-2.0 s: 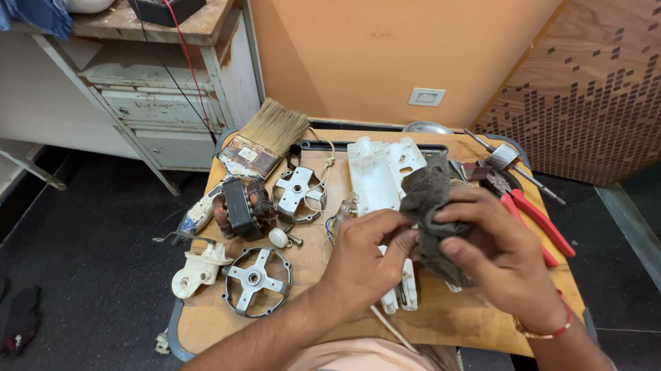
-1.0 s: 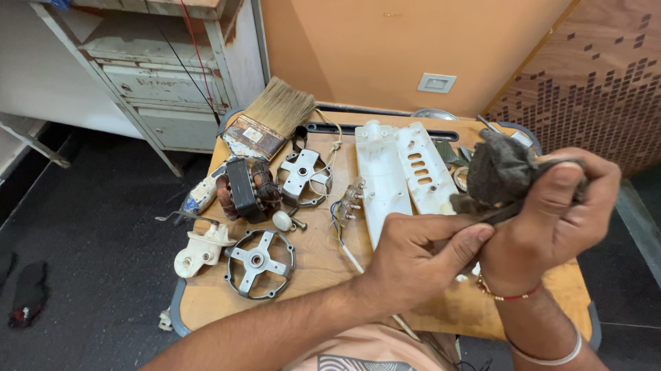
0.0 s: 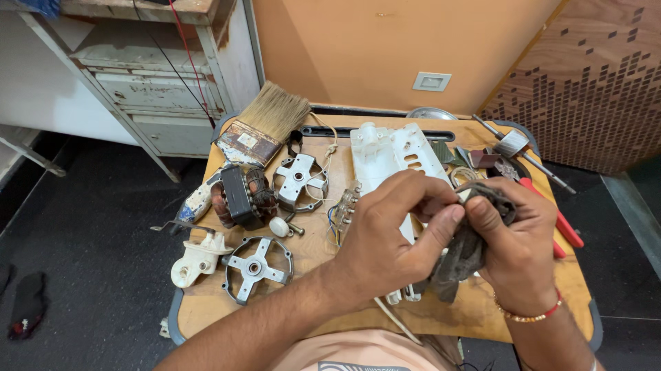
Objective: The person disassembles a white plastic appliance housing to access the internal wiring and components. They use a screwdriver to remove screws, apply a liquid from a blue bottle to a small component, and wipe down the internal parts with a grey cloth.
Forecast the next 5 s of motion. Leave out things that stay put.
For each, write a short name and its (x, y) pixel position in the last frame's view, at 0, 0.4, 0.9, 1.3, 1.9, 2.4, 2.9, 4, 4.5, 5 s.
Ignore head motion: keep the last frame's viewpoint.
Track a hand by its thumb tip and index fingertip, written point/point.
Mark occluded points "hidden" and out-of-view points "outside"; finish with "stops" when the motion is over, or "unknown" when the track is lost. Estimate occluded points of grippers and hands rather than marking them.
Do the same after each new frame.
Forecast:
grey cloth: (467, 237) (455, 254) (457, 244) (459, 245) (435, 236) (442, 239) (445, 242) (441, 226) (441, 236) (444, 214)
small cream plastic button cap: (464, 194) hidden hidden hidden (435, 206) (439, 210) (444, 212) hidden (437, 237) (435, 214)
left hand: (456, 211)/(446, 201) (458, 225)/(458, 203) (458, 229)/(455, 206) (477, 257)/(462, 238) (447, 219)/(433, 200) (447, 223)/(440, 209) (445, 229)/(444, 208) (431, 235)/(424, 222) (432, 244)/(416, 245) (427, 225)/(423, 207)
right hand: (472, 202)/(462, 198) (474, 201)/(461, 204) (478, 192)/(471, 204) (510, 197)/(479, 231) (467, 199)/(446, 193) (461, 199)/(452, 204) (464, 200)/(465, 201) (452, 223)/(455, 201) (444, 197)/(448, 187) (470, 174)/(471, 163)

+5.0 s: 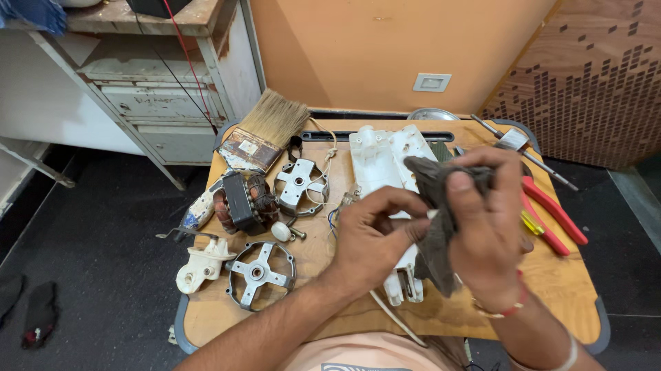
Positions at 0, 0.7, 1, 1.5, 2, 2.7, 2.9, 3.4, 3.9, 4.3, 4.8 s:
grey cloth: (440, 214) (486, 200) (492, 240) (485, 232) (452, 229) (421, 206) (430, 213) (423, 230) (432, 223) (417, 233) (409, 233)
small cream plastic button cap: (432, 214) (427, 224) (425, 220) (446, 217) (511, 162) (437, 214) (434, 215) (427, 218) (421, 221) (412, 218) (412, 221)
left hand: (425, 226)/(420, 208) (414, 224)/(415, 212) (411, 222)/(411, 208) (407, 216)/(418, 216) (452, 237)/(458, 225) (403, 197)/(400, 198) (419, 211)/(411, 201) (415, 205)/(434, 202) (407, 207)/(423, 203) (402, 198)/(415, 209) (401, 194)/(415, 209)
right hand: (463, 174)/(465, 163) (529, 152)/(515, 170) (446, 248)/(456, 201) (446, 232)/(455, 195) (499, 183)/(509, 168) (425, 229)/(443, 195) (429, 227)/(444, 193) (404, 253)/(423, 196) (443, 229)/(451, 182) (418, 235)/(444, 192) (414, 234)/(418, 217)

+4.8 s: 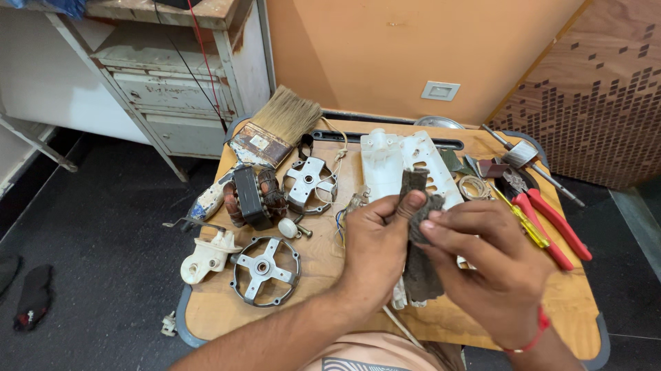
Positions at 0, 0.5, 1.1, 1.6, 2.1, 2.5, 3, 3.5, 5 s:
grey cloth: (421, 237) (425, 239) (415, 250) (425, 254) (425, 261) (439, 277) (440, 296) stops
small cream plastic button cap: (425, 225) (424, 228) (426, 225) (440, 223) (439, 227) (479, 237) (433, 213) (372, 200) (380, 204)
metal push-button switch with wires: (354, 205) (354, 205) (354, 205) (354, 205) (354, 205) (354, 205) (354, 205) (343, 209) (338, 217)
left hand: (416, 197)/(428, 213) (418, 208)/(422, 233) (418, 209)/(421, 219) (429, 225)/(428, 216) (423, 221)/(424, 218) (446, 265)/(443, 255) (408, 286)/(386, 228) (350, 239)/(339, 218) (357, 227)/(349, 204)
right hand: (428, 238)/(435, 221) (446, 205)/(458, 202) (425, 247)/(431, 206) (440, 242)/(448, 206) (439, 244)/(445, 215) (474, 248)/(476, 220) (435, 228)/(436, 199) (380, 210)/(370, 192) (388, 213)/(376, 197)

